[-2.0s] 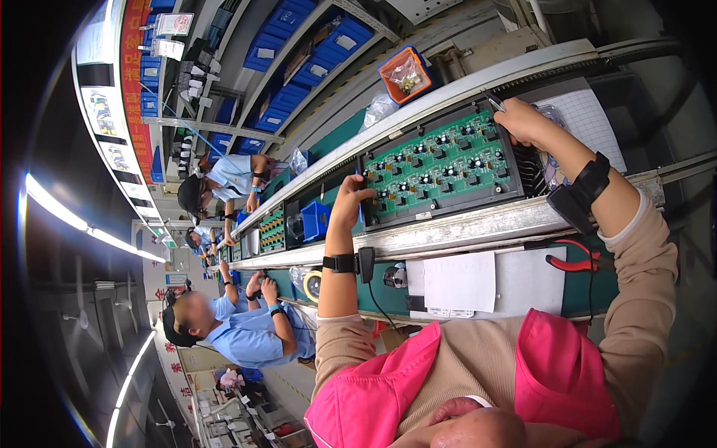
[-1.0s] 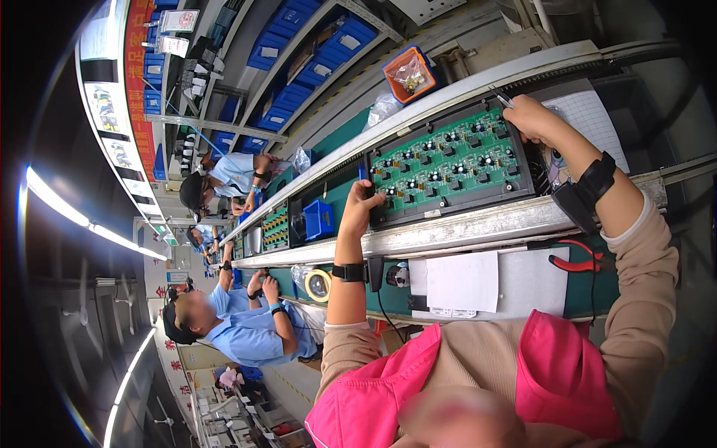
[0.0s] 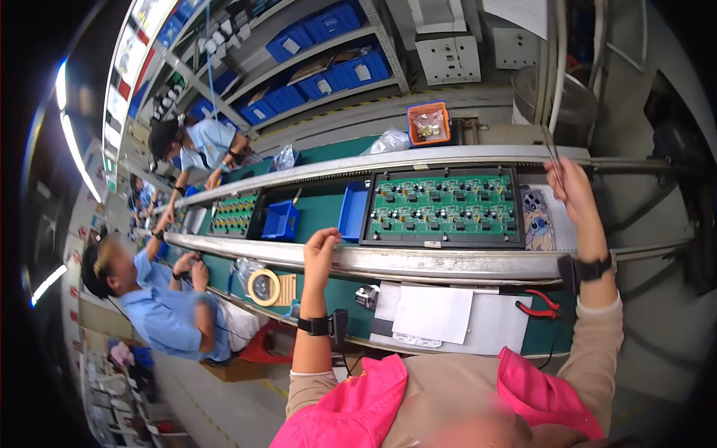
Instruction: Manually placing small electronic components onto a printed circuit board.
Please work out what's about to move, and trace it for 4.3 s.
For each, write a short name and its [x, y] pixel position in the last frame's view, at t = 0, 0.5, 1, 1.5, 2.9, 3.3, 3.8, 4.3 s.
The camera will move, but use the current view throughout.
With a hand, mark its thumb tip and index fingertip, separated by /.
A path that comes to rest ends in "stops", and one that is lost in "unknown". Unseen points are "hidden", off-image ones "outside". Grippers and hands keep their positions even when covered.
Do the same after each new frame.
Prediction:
black tray with green circuit boards: [443, 207] [443, 207] [443, 207] [443, 207] [548, 211] [572, 211] [605, 211] [632, 208]
metal tweezers: [552, 152] [497, 284] [486, 306] [497, 313] stops
left hand: [335, 237]/[337, 230] [329, 227]/[332, 231] [342, 229]/[342, 236] [341, 221]/[339, 229] [451, 217]/[458, 212] [480, 218]/[485, 214] [524, 219]/[529, 216] [560, 220]/[566, 217]
right hand: [559, 160]/[548, 170] [518, 282]/[521, 283] [509, 308]/[504, 299] [518, 306]/[517, 297] [565, 305]/[563, 299] [563, 306]/[560, 301] [560, 306]/[559, 302] [558, 309]/[556, 305]

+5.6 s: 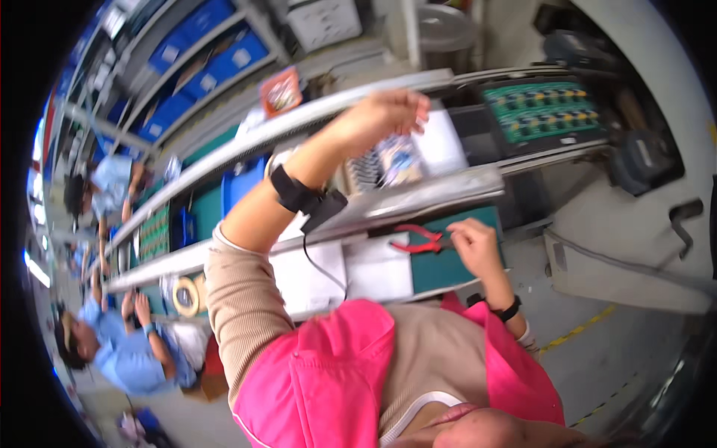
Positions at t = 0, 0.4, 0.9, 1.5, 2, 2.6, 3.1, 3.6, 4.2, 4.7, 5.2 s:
black tray with green circuit boards: [155, 233] [155, 233] [155, 233] [155, 233] [155, 233] [155, 233] [155, 233] [155, 233] [166, 240] [208, 220] [248, 194]
left hand: [410, 126]/[423, 115] [200, 248]/[206, 238] [259, 271]/[259, 266] [193, 351]/[182, 335] [269, 446]/outside [309, 436]/[309, 416] [240, 365]/[230, 326] [180, 245]/[174, 249] [190, 256]/[188, 246] [259, 241]/[260, 224] [180, 222]/[185, 218]
right hand: [454, 238]/[450, 235] [412, 257]/[405, 255] [345, 236]/[340, 233] [367, 183]/[360, 184] unknown

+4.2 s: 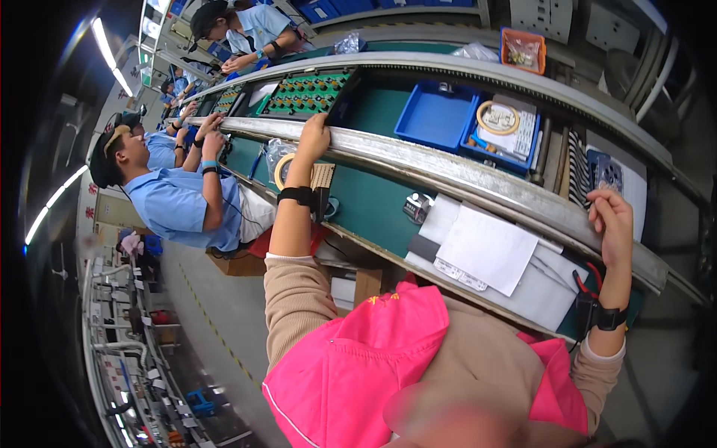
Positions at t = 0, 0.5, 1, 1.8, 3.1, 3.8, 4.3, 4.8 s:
black tray with green circuit boards: [305, 94] [390, 99] [432, 107] [442, 110] [445, 111] stops
left hand: [323, 125]/[326, 114] [434, 159]/[445, 143] [342, 83]/[350, 83] [353, 113]/[354, 106] [357, 108]/[358, 106] [361, 111]/[360, 107] [363, 111]/[361, 107] [365, 112]/[366, 110]
right hand: [597, 197]/[588, 196] [593, 197]/[585, 197] [590, 210]/[583, 209] [517, 124]/[524, 129] [520, 124]/[532, 130] [529, 101]/[541, 110] [535, 99]/[542, 106] [533, 108]/[516, 97]

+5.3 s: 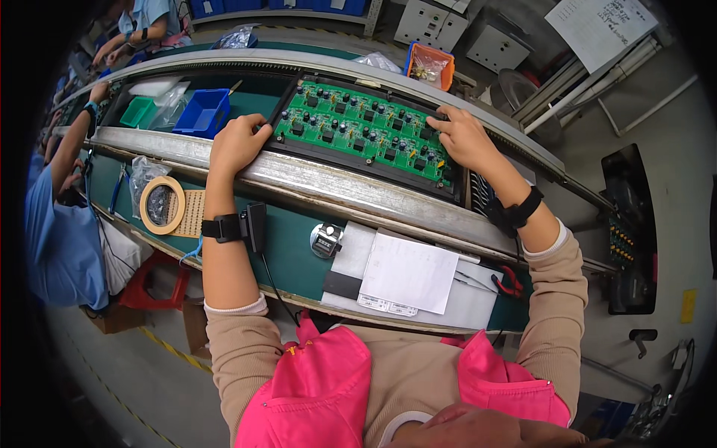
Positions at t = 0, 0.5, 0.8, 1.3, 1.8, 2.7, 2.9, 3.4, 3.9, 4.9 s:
black tray with green circuit boards: [364, 129] [366, 129] [369, 128] [372, 130] [377, 132] [390, 139] stops
left hand: [267, 125]/[263, 126] [271, 126]/[266, 130] [274, 128]/[267, 131] [276, 129]/[267, 131] [282, 133]/[273, 134] [309, 135]/[298, 136] [299, 137]/[288, 138] stops
right hand: [446, 134]/[430, 120] [452, 138]/[435, 123] [452, 142]/[437, 125] [455, 138]/[441, 122] [461, 141]/[447, 126] [475, 143]/[463, 129] [479, 142]/[463, 126] [480, 173]/[461, 157] [475, 174]/[458, 159] [468, 169]/[447, 152]

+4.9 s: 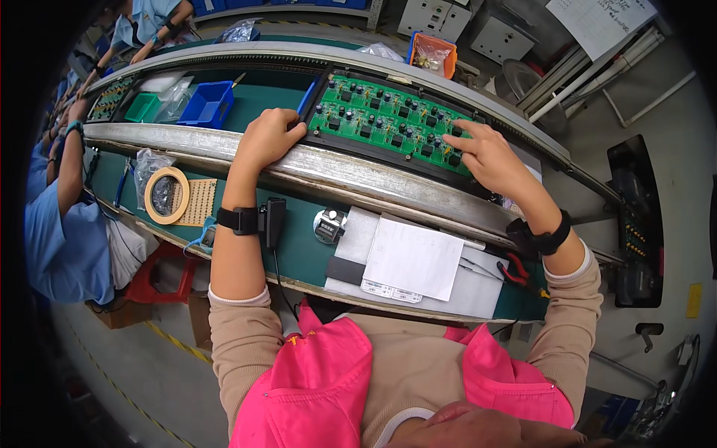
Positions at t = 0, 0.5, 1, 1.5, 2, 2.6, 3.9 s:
right hand: [471, 153]/[450, 137] [456, 148]/[435, 134] [457, 151]/[436, 136] [458, 119]/[440, 107] [459, 121]/[441, 110] [437, 109]/[416, 98] [436, 135]/[412, 123]

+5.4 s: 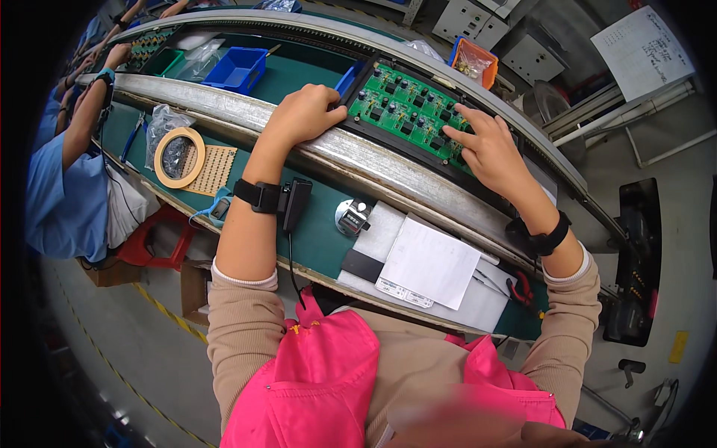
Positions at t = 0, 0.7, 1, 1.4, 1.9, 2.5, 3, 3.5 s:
right hand: [469, 149]/[451, 131] [444, 128]/[421, 113] [441, 127]/[421, 111] [439, 129]/[422, 112] [441, 129]/[421, 112] [447, 104]/[431, 89] [442, 106]/[428, 92] [442, 98]/[423, 83]

